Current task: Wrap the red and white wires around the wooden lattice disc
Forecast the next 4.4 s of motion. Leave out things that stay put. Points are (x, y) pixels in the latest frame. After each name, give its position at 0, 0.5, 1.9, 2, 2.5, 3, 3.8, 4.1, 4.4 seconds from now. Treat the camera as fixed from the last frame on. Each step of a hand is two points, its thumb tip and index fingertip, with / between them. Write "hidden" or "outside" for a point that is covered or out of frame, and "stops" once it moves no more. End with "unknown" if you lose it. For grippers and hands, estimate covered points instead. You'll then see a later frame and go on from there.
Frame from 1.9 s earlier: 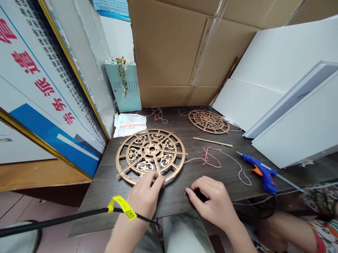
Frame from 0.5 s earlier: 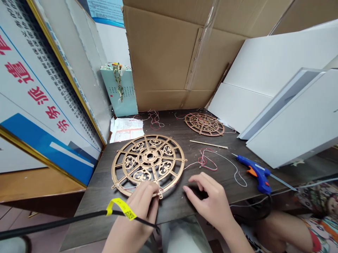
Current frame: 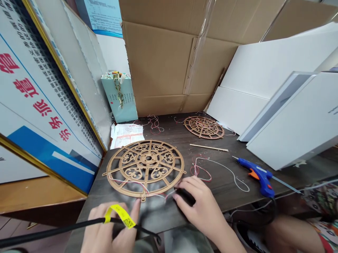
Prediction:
large wooden lattice disc: (147, 162) (146, 153) (133, 159) (133, 159) (135, 160) stops
red and white wires: (201, 171) (193, 170) (174, 181) (174, 181) (181, 188) (181, 187) (180, 188) (181, 187) (193, 178)
left hand: (132, 201)/(127, 207) (132, 181)/(130, 170) (143, 184)/(124, 168) (142, 183)/(125, 168) (138, 182)/(127, 169) (133, 183)/(127, 171) (140, 182)/(129, 171) (144, 183)/(128, 170) (144, 183)/(127, 171)
right hand: (177, 195)/(175, 193) (177, 178)/(175, 180) (159, 201)/(159, 200) (158, 200)/(158, 200) (162, 180)/(161, 183) (160, 175)/(159, 178) (164, 175)/(161, 177) stops

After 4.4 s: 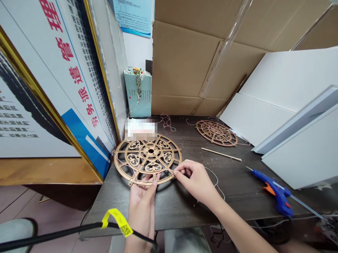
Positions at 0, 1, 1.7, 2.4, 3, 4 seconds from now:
red and white wires: (207, 180) (209, 177) (192, 187) (185, 184) (190, 180) (193, 196)
left hand: (160, 177)/(141, 163) (161, 176)/(140, 163) (158, 176)/(139, 164) (165, 176)/(159, 168) (172, 174)/(165, 171) (170, 177)/(160, 172)
right hand: (177, 173)/(173, 176) (177, 174)/(178, 178) (178, 173)/(172, 169) (187, 183)/(179, 178) (180, 191)/(176, 197) (274, 186)/(291, 201)

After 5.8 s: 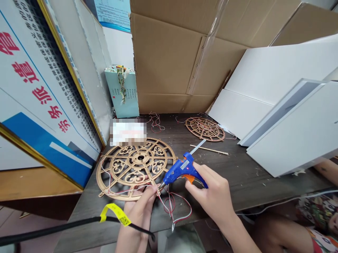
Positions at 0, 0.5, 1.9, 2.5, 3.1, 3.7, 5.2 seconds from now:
blue hot glue gun: (183, 169) (184, 170) (185, 169) (184, 170) (184, 170) (224, 158) (232, 166)
left hand: (156, 186)/(149, 184) (159, 182)/(151, 179) (157, 182)/(148, 174) (157, 182)/(147, 173) (155, 183)/(145, 177) (158, 182)/(148, 179) (159, 185)/(146, 167)
right hand: (191, 177)/(189, 165) (193, 177)/(190, 165) (194, 177)/(192, 165) (192, 176)/(190, 165) (193, 176)/(191, 165) (216, 165)/(225, 167) (167, 192)/(163, 190)

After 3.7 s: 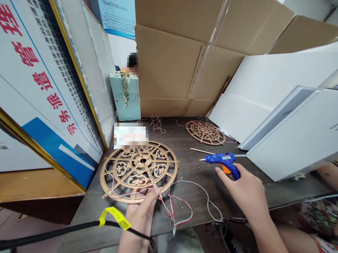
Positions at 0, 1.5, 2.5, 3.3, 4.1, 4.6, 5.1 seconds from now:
red and white wires: (174, 206) (172, 210) (167, 198) (160, 194) (161, 193) (161, 190) (156, 190)
blue hot glue gun: (224, 162) (232, 170) (232, 170) (232, 170) (232, 170) hidden hidden
left hand: (160, 184)/(151, 181) (161, 187)/(148, 169) unknown
right hand: (217, 168)/(225, 170) (169, 195)/(165, 193) (173, 199)/(173, 200) (167, 197)/(161, 196) (166, 195)/(165, 196) (169, 195)/(163, 193) (163, 195)/(156, 194)

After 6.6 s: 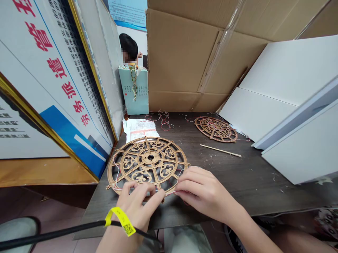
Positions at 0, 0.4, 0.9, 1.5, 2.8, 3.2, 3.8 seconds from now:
red and white wires: (173, 183) (172, 182) (168, 190) (169, 191) (167, 194) (166, 195) (168, 193)
left hand: (148, 191)/(162, 193) (148, 195)/(163, 195) (147, 198)/(162, 197) (149, 198)/(156, 199) (148, 199)/(160, 197) (146, 200)/(160, 198) (148, 197)/(161, 198)
right hand: (176, 190)/(177, 191) (177, 181)/(176, 183) (168, 193)/(167, 191) (165, 192)/(167, 195) (166, 193)/(167, 198) (165, 197)/(167, 201) (168, 195)/(171, 196)

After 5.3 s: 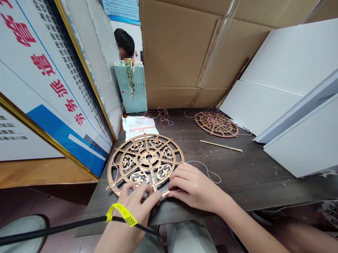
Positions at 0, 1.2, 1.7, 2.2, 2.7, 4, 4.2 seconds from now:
large wooden lattice disc: (147, 159) (147, 160) (146, 142) (153, 128) (155, 136) (153, 139) (152, 139)
red and white wires: (168, 191) (167, 190) (184, 177) (181, 172) (181, 174) stops
left hand: (143, 197)/(160, 197) (145, 192)/(157, 195) (130, 170)/(122, 166) (165, 136)/(165, 134) (162, 150)/(164, 145) (161, 153)/(162, 150) (164, 152)/(161, 150)
right hand: (168, 193)/(172, 190) (168, 193)/(171, 189) (182, 151)/(182, 151) (183, 139)/(182, 142) (181, 147)/(181, 149) (179, 148)/(181, 150) (178, 151)/(180, 152)

